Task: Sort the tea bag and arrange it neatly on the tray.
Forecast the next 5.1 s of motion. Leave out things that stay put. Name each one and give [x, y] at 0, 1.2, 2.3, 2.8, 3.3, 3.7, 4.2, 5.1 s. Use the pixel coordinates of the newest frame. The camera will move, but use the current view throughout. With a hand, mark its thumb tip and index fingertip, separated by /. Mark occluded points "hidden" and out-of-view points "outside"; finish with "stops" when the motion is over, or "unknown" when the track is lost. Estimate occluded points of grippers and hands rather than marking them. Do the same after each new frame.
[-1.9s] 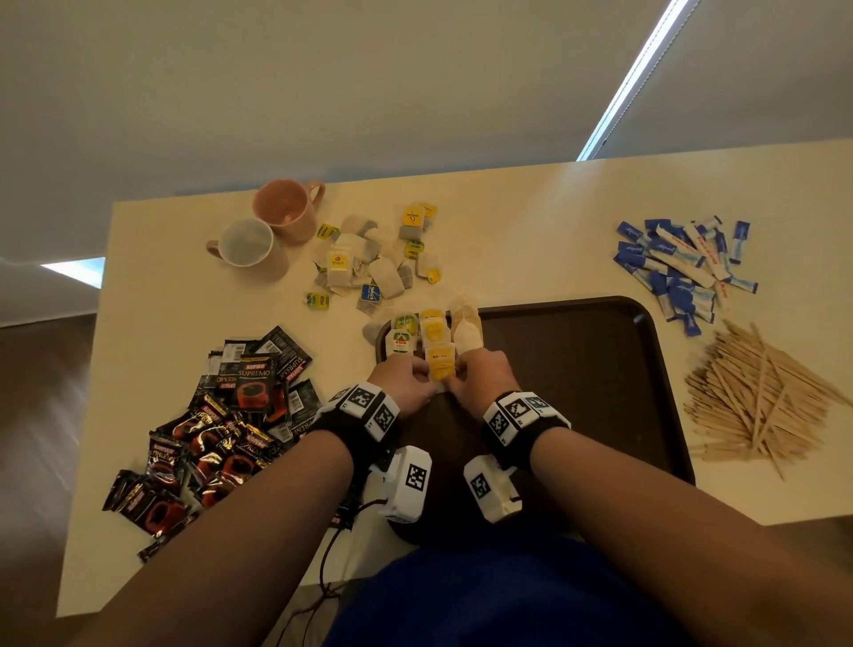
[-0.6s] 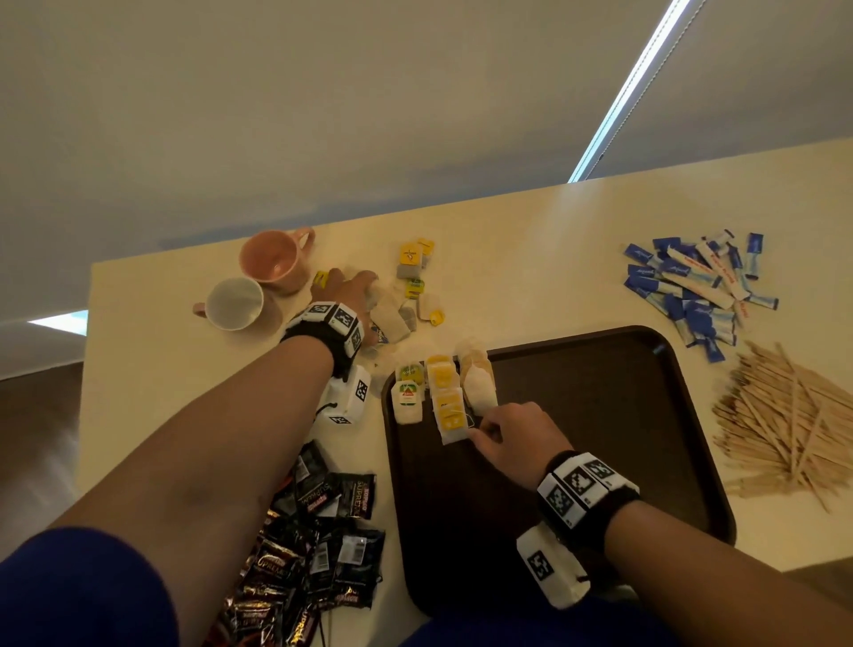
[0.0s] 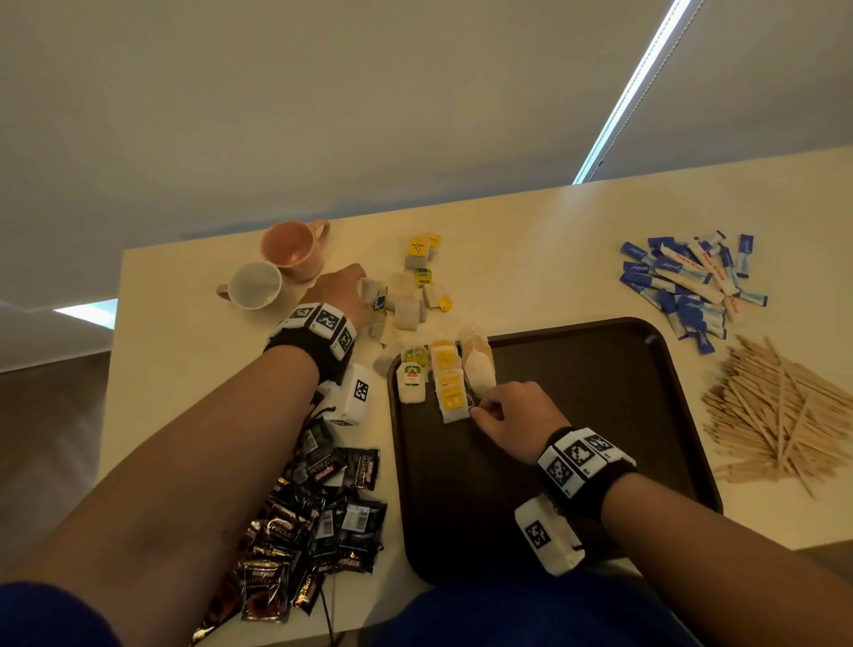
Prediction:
bunch of tea bags: [373, 302] [414, 345] [408, 344] [382, 334] [371, 340] [347, 333] [352, 332] [366, 338]
plain white tea bag: hidden hidden [478, 337] [481, 403] [500, 427] stops
left hand: [367, 306]/[363, 283] [434, 341]/[429, 322] [427, 339]/[428, 325] [406, 328]/[407, 319] [405, 330]/[401, 319] [369, 330]/[373, 321] [372, 328]/[377, 314] [428, 343]/[415, 328]
right hand: [470, 409]/[476, 417] [454, 334]/[433, 337] [451, 332]/[451, 314] [476, 381]/[464, 380] [478, 344]/[464, 378] [504, 313]/[496, 338] [514, 324]/[493, 327] [453, 338]/[432, 329]

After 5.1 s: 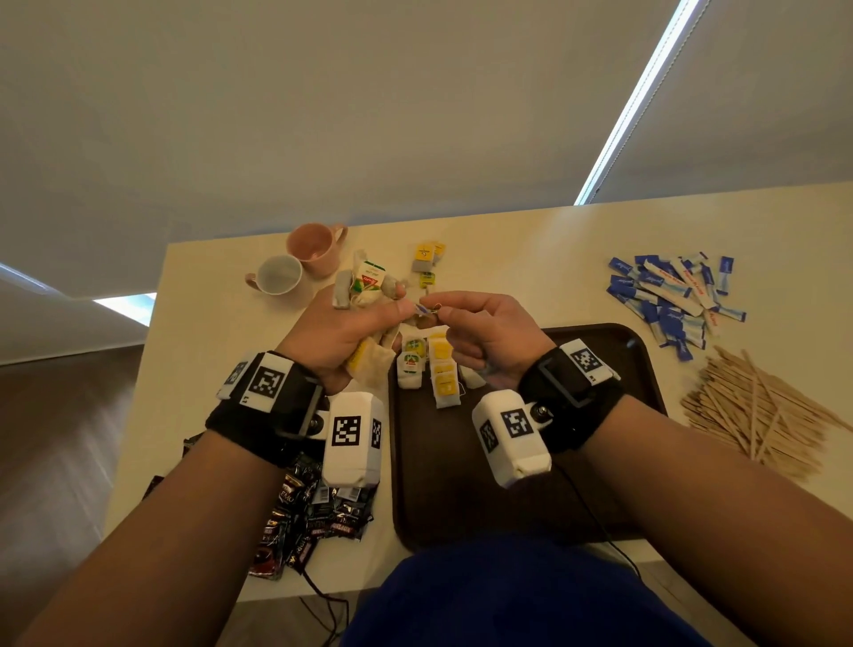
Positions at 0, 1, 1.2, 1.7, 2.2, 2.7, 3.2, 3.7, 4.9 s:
bunch of tea bags: [367, 293] [368, 291] [367, 291] [366, 291] [360, 284] [359, 278] [358, 271] [354, 255] [362, 278]
left hand: [417, 306]/[407, 293] [395, 272]/[408, 272] [394, 270]/[406, 277] [394, 271]/[408, 281] [390, 265]/[401, 278] [389, 259]/[394, 266] [394, 248]/[408, 244] [390, 228]/[406, 245] [407, 288]/[399, 278]
right hand: [442, 312]/[424, 304] [452, 301]/[441, 294] [449, 301]/[448, 282] [451, 301]/[445, 298] [444, 311]/[429, 301] [450, 311]/[430, 302] [459, 298]/[438, 290] [413, 315]/[405, 307] [430, 302]/[432, 293]

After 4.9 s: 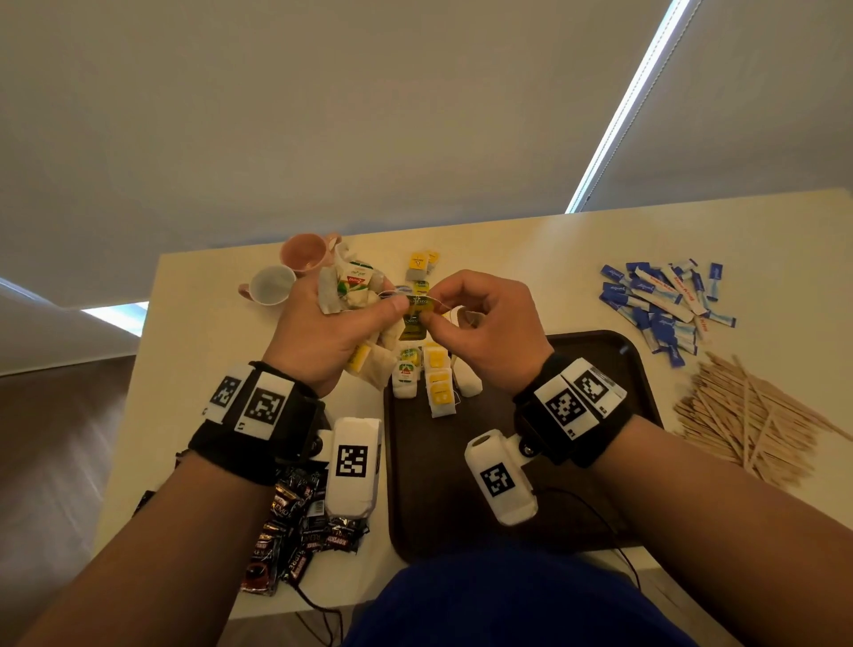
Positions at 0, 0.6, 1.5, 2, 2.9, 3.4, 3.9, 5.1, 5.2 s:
bunch of tea bags: [356, 291] [359, 284] [344, 270] [342, 270] [351, 272] [352, 271] [362, 276] stops
left hand: [401, 300]/[392, 290] [408, 290]/[401, 283] [395, 283]/[387, 265] [388, 285]/[381, 262] [399, 289]/[387, 273] stops
right hand: [424, 314]/[425, 305] [435, 302]/[430, 293] [420, 322]/[424, 290] [413, 334]/[408, 309] [435, 279]/[439, 290] [434, 288]/[443, 269] [437, 288]/[427, 274] stops

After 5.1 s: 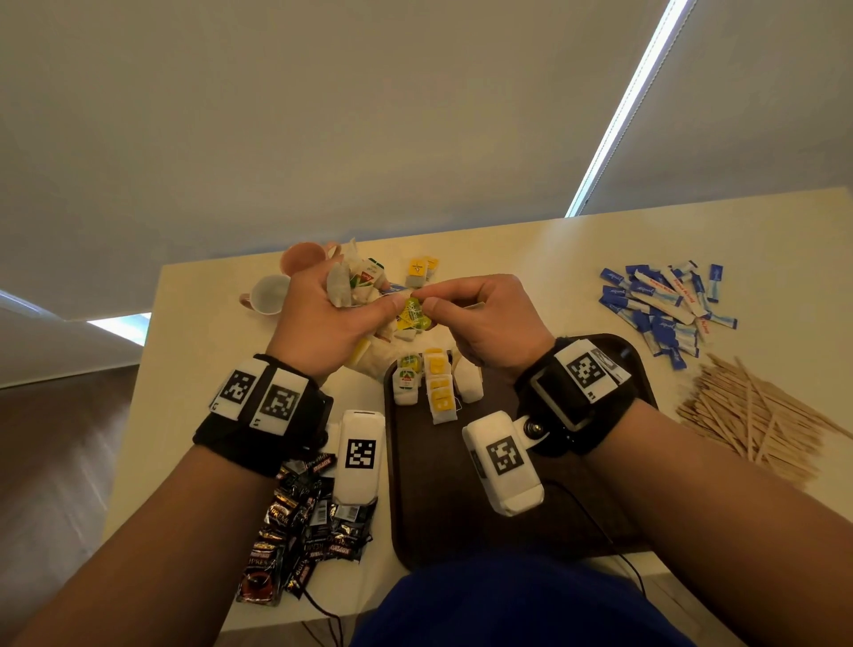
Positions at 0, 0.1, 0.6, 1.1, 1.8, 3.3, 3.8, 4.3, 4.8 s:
bunch of tea bags: [360, 284] [357, 282] [352, 278] [354, 285] [356, 294] [383, 320] [437, 331] [438, 329] [395, 299]
tea bag with yellow-green tag: hidden hidden hidden [429, 315] [448, 328] [432, 351] [484, 358] [489, 355] [453, 318]
left hand: [401, 296]/[386, 275] [398, 292]/[385, 278] [394, 282]/[380, 272] [386, 301]/[381, 289] [392, 307]/[386, 300] [418, 325]/[411, 334] [494, 320]/[478, 315] [483, 319]/[473, 318] [443, 288]/[441, 298]
right hand: [432, 300]/[420, 291] [435, 304]/[423, 287] [433, 321]/[418, 302] [437, 310]/[424, 300] [448, 297]/[447, 295] [439, 346]/[436, 340] [476, 340]/[465, 336] [486, 339]/[495, 355] [488, 333]/[490, 337]

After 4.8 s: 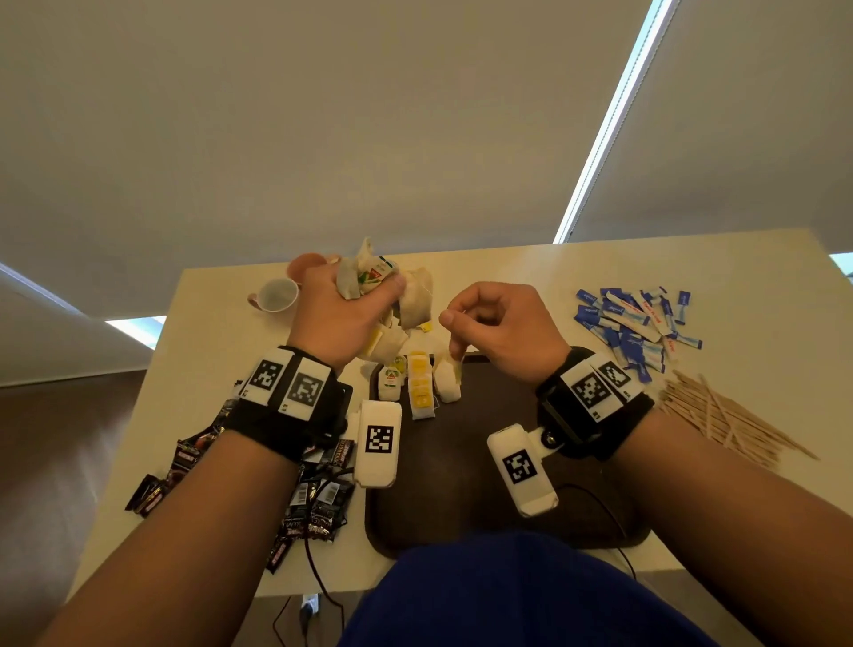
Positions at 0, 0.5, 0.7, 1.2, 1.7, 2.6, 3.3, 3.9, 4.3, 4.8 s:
bunch of tea bags: [367, 277] [380, 253] [379, 252] [391, 279] [393, 291] [330, 296] [326, 304] [334, 316] [346, 335] [370, 333]
tea bag with yellow-green tag: [416, 299] [431, 274] [428, 276] [446, 314] [441, 315] [391, 328] [392, 395] [390, 382] hidden hidden
left hand: [407, 272]/[404, 279] [412, 253]/[412, 256] [412, 254]/[411, 253] [429, 289]/[429, 290] [430, 292]/[434, 282] [357, 295]/[357, 294] [352, 307]/[351, 311] [357, 320]/[360, 326] [374, 346]/[381, 341] [398, 337]/[410, 335]
right hand: [445, 314]/[449, 319] [444, 377]/[421, 362] [448, 377]/[438, 365] [455, 291]/[449, 295] [456, 268]/[445, 267] [398, 328]/[403, 324] [398, 392]/[398, 396] [401, 361]/[401, 358] [369, 323]/[368, 317] [399, 333]/[401, 319]

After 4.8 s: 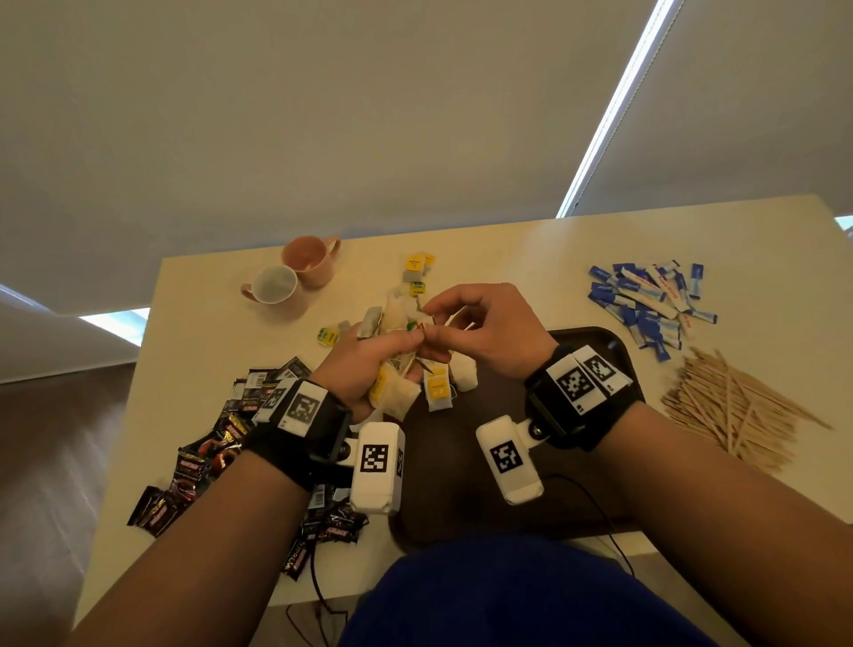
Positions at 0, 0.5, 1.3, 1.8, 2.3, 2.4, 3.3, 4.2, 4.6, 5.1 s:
bunch of tea bags: [393, 330] [415, 317] [357, 280] [348, 284] [354, 303] [356, 301] [398, 255] [392, 276] stops
tea bag with green tag: hidden [458, 309] [485, 337] [523, 284] [551, 259] [560, 257] [479, 312] [503, 292] stops
left hand: [426, 333]/[436, 330] [444, 315]/[454, 313] [380, 264]/[386, 265] [368, 269]/[372, 265] [379, 304]/[379, 308] [380, 303]/[380, 307] [431, 275]/[431, 272] [427, 310]/[426, 277] [429, 317]/[427, 293] [429, 315]/[425, 296]
right hand: [426, 328]/[426, 312] [467, 304]/[472, 296] [484, 324]/[480, 319] [534, 265]/[529, 265] [564, 235]/[559, 236] [570, 236]/[568, 234] [430, 316]/[429, 308] [459, 289]/[461, 282] [466, 287]/[464, 276] [463, 295]/[472, 286]

